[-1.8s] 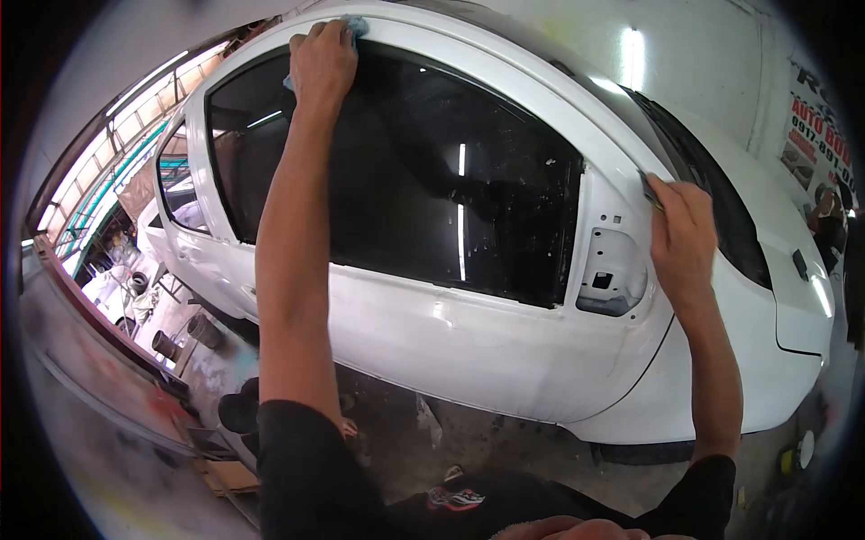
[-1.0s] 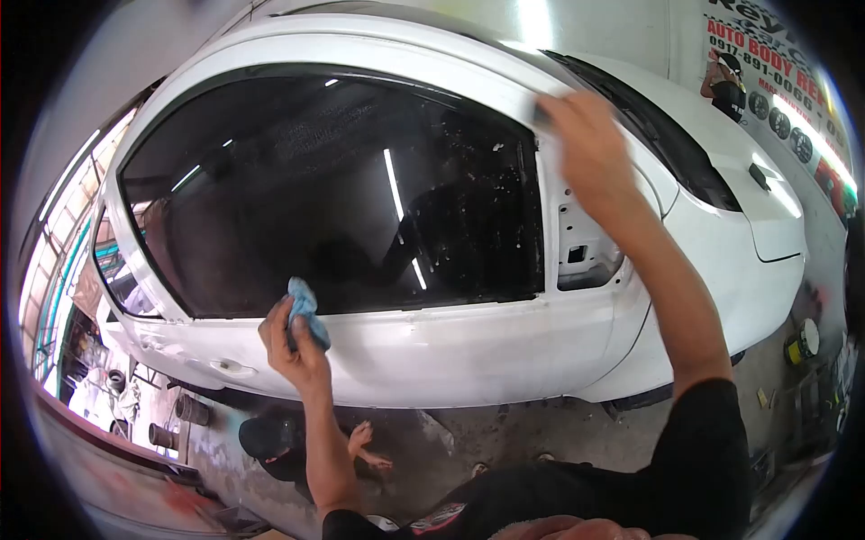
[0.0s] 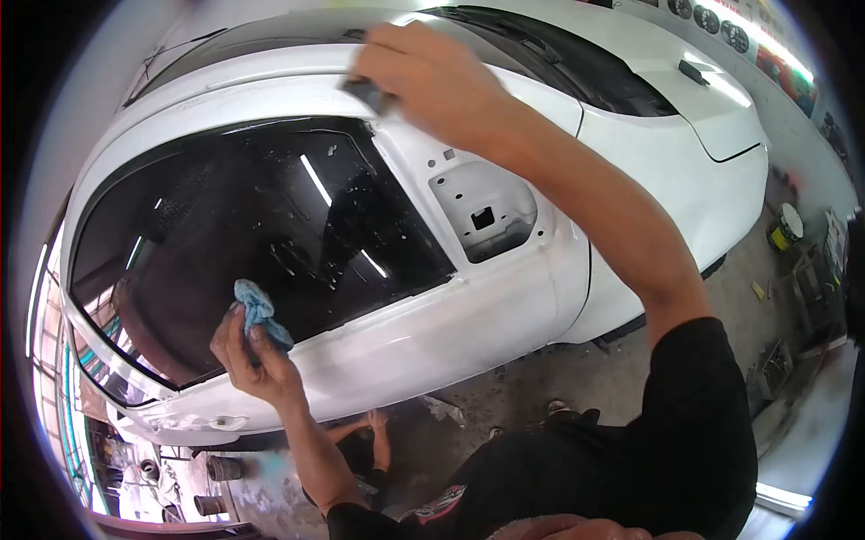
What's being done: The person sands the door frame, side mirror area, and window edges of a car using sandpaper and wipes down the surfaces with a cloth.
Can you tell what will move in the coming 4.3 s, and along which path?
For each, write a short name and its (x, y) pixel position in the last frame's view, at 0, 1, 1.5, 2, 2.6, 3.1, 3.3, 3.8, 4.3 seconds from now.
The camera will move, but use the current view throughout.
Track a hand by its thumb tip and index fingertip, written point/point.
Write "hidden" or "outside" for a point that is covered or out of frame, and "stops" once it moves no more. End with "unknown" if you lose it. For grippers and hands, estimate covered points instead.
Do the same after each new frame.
blue cloth: (259, 312) (253, 331) (213, 104) (269, 96) (187, 326) (261, 335) stops
dark sandpaper pad: (365, 93) (486, 78) (440, 81) (634, 127) (155, 119) (129, 121) hidden hidden hidden
left hand: (248, 331)/(236, 313) (242, 339)/(231, 325) (193, 112)/(186, 87) (351, 56)/(354, 52) (186, 333)/(177, 323) (280, 346)/(264, 337) (281, 345)/(263, 338) stops
right hand: (409, 92)/(387, 78) (509, 105)/(499, 80) (487, 113)/(467, 80) (646, 130)/(634, 104) (182, 105)/(158, 109) (138, 113)/(126, 117) (102, 136)/(98, 139) (106, 140)/(101, 149) (100, 138)/(106, 135)

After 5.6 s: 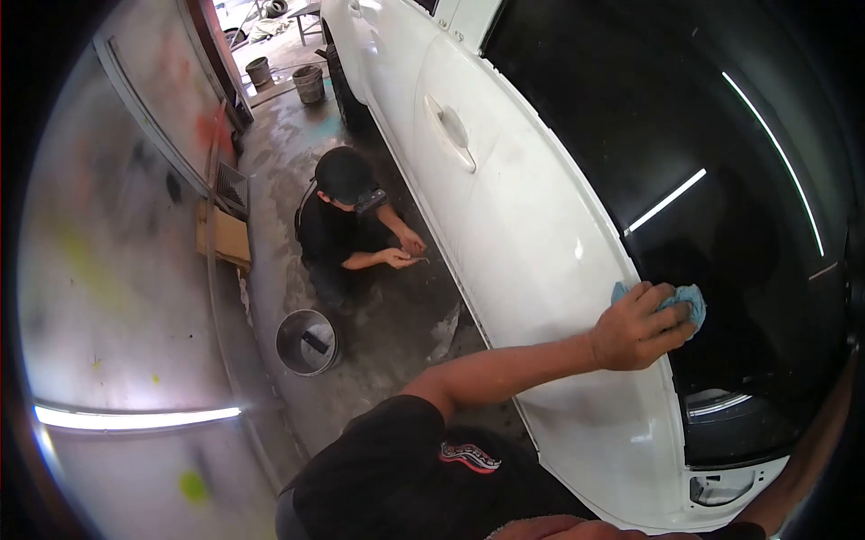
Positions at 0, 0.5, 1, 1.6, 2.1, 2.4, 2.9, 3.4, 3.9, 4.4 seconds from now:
blue cloth: hidden (680, 306) (679, 304) (686, 312) (689, 315) (690, 317) (696, 324) (695, 335) stops
dark sandpaper pad: hidden hidden hidden hidden hidden hidden hidden (792, 480) (734, 522) (752, 518)

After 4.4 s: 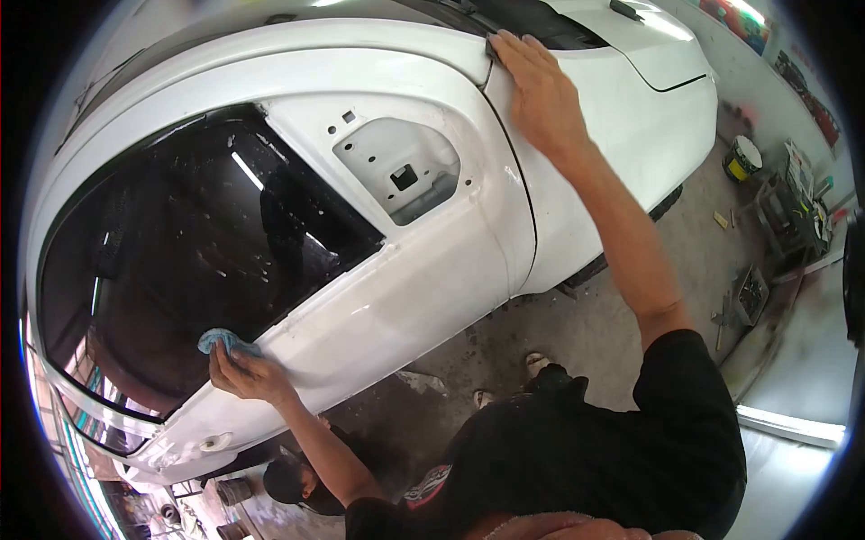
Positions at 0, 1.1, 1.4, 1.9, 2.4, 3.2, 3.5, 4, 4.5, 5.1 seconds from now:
dark sandpaper pad: (492, 47) (512, 139) (504, 128) (491, 154) (404, 99) (331, 135) (323, 128) (317, 115) (400, 222) (430, 213)
right hand: (520, 87)/(500, 49) (490, 140)/(514, 142) (489, 135)/(512, 137) (475, 152)/(487, 151) (388, 104)/(401, 101) (307, 137)/(329, 133) (297, 122)/(320, 120) (287, 102)/(296, 101) (383, 212)/(393, 210) (416, 228)/(422, 218)

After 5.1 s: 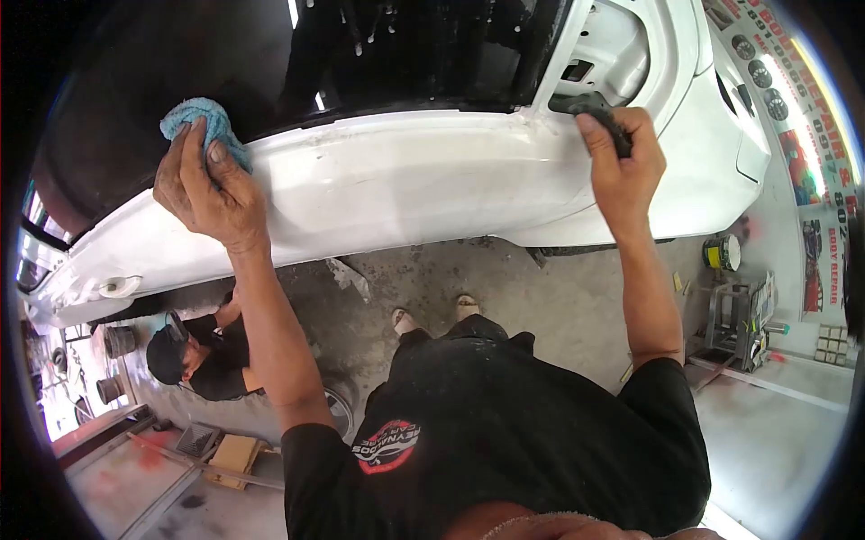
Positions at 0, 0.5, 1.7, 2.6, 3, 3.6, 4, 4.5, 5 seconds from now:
blue cloth: (201, 124) (201, 124) (221, 135) (221, 144) (222, 145) (206, 127) (204, 131) (207, 130) (276, 121)
dark sandpaper pad: (601, 126) (527, 127) (518, 122) (504, 119) (536, 121) (636, 123) (657, 107) (647, 117) (692, 122)
left hand: (214, 136)/(201, 121) (212, 138)/(202, 123) (218, 139)/(205, 126) (215, 140)/(203, 127) (218, 138)/(205, 125) (210, 141)/(197, 129) (207, 139)/(193, 126) (208, 140)/(193, 127) (274, 132)/(258, 112)
right hand: (572, 126)/(588, 123) (536, 129)/(523, 109) (526, 127)/(515, 116) (523, 128)/(502, 113) (548, 132)/(530, 119) (643, 137)/(641, 124) (650, 117)/(651, 106) (648, 126)/(648, 109) (682, 124)/(689, 117)

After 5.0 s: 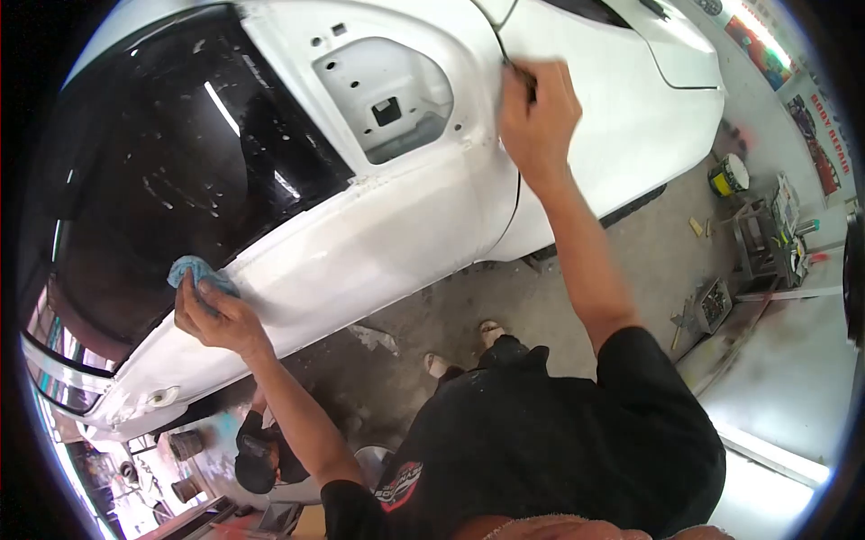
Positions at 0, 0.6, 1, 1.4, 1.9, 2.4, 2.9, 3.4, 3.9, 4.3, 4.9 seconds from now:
blue cloth: (197, 274) (205, 264) (203, 266) (199, 268) (199, 270) (205, 270) (284, 15) outside (173, 4) outside outside
dark sandpaper pad: (522, 76) (526, 90) (529, 31) (511, 26) (544, 50) outside (614, 191) (616, 172) (629, 178) (634, 174) (652, 109)
left hand: (198, 282)/(185, 273) (208, 272)/(194, 263) (209, 275)/(194, 265) (208, 275)/(194, 266) (208, 277)/(195, 268) (210, 280)/(197, 268) (297, 43)/(270, 7) (466, 9)/outside outside outside outside
right hand: (513, 86)/(513, 74) (515, 75)/(510, 63) (510, 29)/(508, 20) (499, 28)/(501, 25) (528, 37)/(533, 41) outside (604, 190)/(603, 188) (606, 165)/(607, 167) (619, 170)/(619, 171) (624, 169)/(625, 169) (644, 107)/(642, 104)

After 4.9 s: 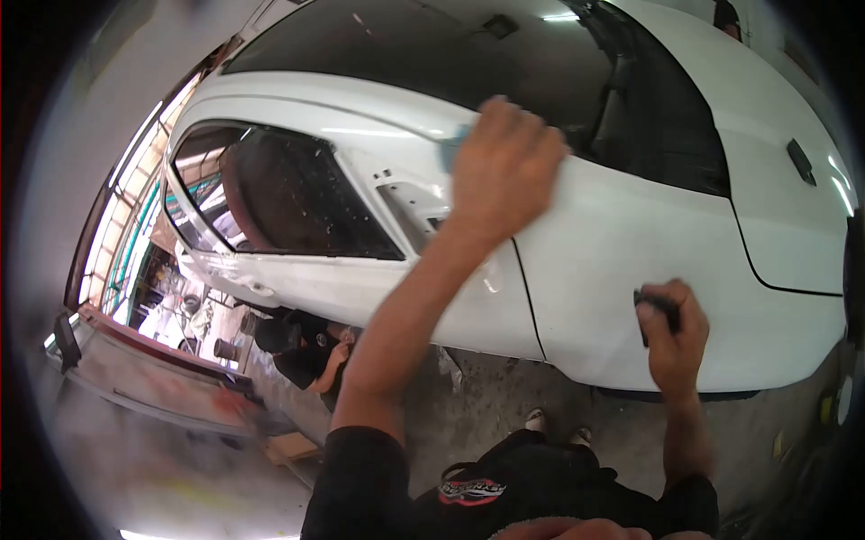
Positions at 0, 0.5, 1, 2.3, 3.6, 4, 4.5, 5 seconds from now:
blue cloth: (457, 146) (506, 297) (602, 297) (663, 271) (709, 248) (712, 244) (710, 256) (710, 256)
dark sandpaper pad: (657, 310) (548, 264) (592, 263) (652, 219) hidden hidden (537, 134) hidden
left hand: (544, 146)/(542, 142) (540, 286)/(532, 248) (590, 277)/(584, 254) (637, 225)/(632, 201) (495, 114)/(511, 114) (505, 114)/(518, 113) (519, 144)/(537, 129) (484, 125)/(499, 113)
right hand: (645, 305)/(647, 301) (566, 268)/(557, 240) (621, 313)/(613, 275) (687, 287)/(680, 246) (740, 294)/(741, 238) (743, 287)/(743, 235) (741, 297)/(745, 246) (743, 300)/(747, 243)

